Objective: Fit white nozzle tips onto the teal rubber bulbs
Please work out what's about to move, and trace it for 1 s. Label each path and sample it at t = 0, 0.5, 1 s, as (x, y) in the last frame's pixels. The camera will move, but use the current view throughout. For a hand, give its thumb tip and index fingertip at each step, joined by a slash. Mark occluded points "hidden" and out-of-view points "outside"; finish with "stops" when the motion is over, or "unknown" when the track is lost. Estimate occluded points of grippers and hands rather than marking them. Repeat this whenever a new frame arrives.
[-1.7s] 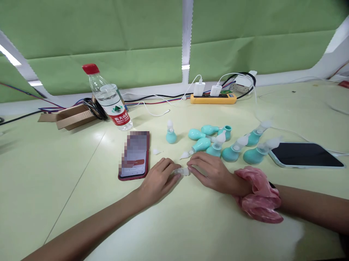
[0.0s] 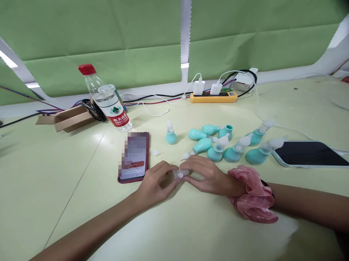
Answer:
clear plastic nozzle connector: (181, 174) (178, 176) (179, 182)
left hand: (180, 181)/(180, 171) (183, 182)/(186, 177) (181, 188)/(181, 175)
right hand: (186, 176)/(181, 172) (187, 180)/(182, 179) (187, 183)/(182, 181)

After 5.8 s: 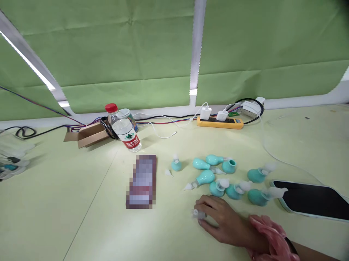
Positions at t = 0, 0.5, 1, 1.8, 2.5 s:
right hand: (202, 220)/(195, 214) (202, 222)/(195, 215) (201, 222)/(195, 216) (203, 227)/(203, 223) (205, 227)/(202, 218)

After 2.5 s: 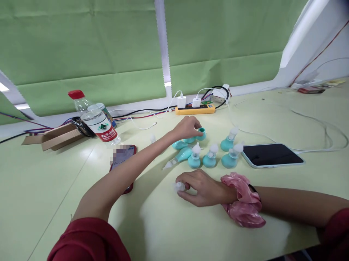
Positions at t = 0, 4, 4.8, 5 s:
left hand: (203, 136)/(202, 133) (134, 239)/(155, 226) (198, 130)/(204, 127) (199, 134)/(206, 133)

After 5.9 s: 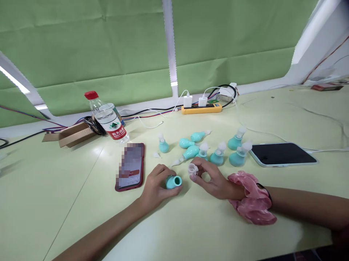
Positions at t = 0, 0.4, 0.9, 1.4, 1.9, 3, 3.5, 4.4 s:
clear plastic nozzle connector: (193, 170) (192, 175) (186, 180) (187, 184) (185, 181) (182, 178) (176, 175) (178, 183)
small white nozzle tip: (156, 155) (156, 155) (156, 155) (156, 155) (156, 155) hidden (165, 170) (168, 180)
teal rubber bulb: (173, 182) (174, 181) (172, 186) (172, 187) (174, 189) (194, 181) (194, 180) (195, 185)
left hand: (179, 183)/(176, 178) (179, 185)/(180, 175) (181, 188)/(180, 180) (184, 190)/(182, 185) (183, 188)/(181, 180) (157, 159)/(158, 158) (167, 170)/(168, 167) (173, 186)/(177, 183)
right hand: (193, 177)/(192, 172) (192, 180)/(190, 174) (187, 186)/(183, 177) (188, 192)/(180, 185) (183, 185)/(180, 185) (187, 186)/(183, 176) (187, 184)/(184, 175) (188, 190)/(184, 180)

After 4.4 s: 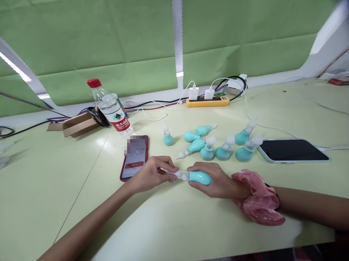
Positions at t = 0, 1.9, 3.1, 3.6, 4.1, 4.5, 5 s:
teal rubber bulb: (200, 178) (179, 120) stops
teal bulb with white nozzle: (168, 138) (168, 138) (166, 125) (167, 124) hidden hidden hidden
teal bulb with white nozzle: (190, 136) (190, 136) (190, 136) (187, 131) (184, 126) stops
teal bulb with white nozzle: (203, 130) (200, 117) (193, 115) stops
teal bulb with white nozzle: (196, 146) (196, 146) (196, 146) (197, 147) (171, 133) stops
left hand: (178, 178)/(182, 175) (181, 105)/(178, 97) (173, 114)/(177, 103) (192, 153)/(195, 140) (170, 132)/(169, 127) (169, 128)/(169, 122) (177, 119)/(173, 112)
right hand: (193, 183)/(189, 173) (203, 116)/(205, 113) (204, 123)/(197, 116) unknown

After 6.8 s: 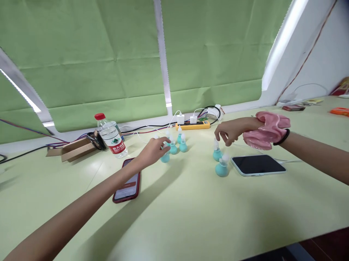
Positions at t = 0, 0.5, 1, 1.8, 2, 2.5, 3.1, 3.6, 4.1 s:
teal bulb with white nozzle: (165, 156) (163, 159) (160, 162) (160, 162) (160, 161) (160, 161) (160, 161) (162, 163) (166, 178)
teal bulb with white nozzle: (222, 168) (222, 168) (222, 168) (222, 168) (222, 168) (196, 152) (184, 152) stops
teal bulb with white nozzle: (217, 153) (205, 154) (190, 154) (173, 155) stops
left hand: (171, 147)/(172, 145) (162, 151)/(165, 152) (164, 153)/(165, 151) (161, 152)/(164, 147) (158, 151)/(161, 142) (173, 204)/(182, 196) (167, 170)/(156, 153) (164, 165)/(161, 159) (170, 181)/(169, 175)
right hand: (227, 146)/(221, 142) (202, 156)/(202, 150) (188, 154)/(189, 151) (182, 148)/(183, 143) (201, 152)/(196, 144) (200, 147)/(201, 148) (186, 147)/(192, 143) (172, 178)/(172, 171) (177, 167)/(179, 174)

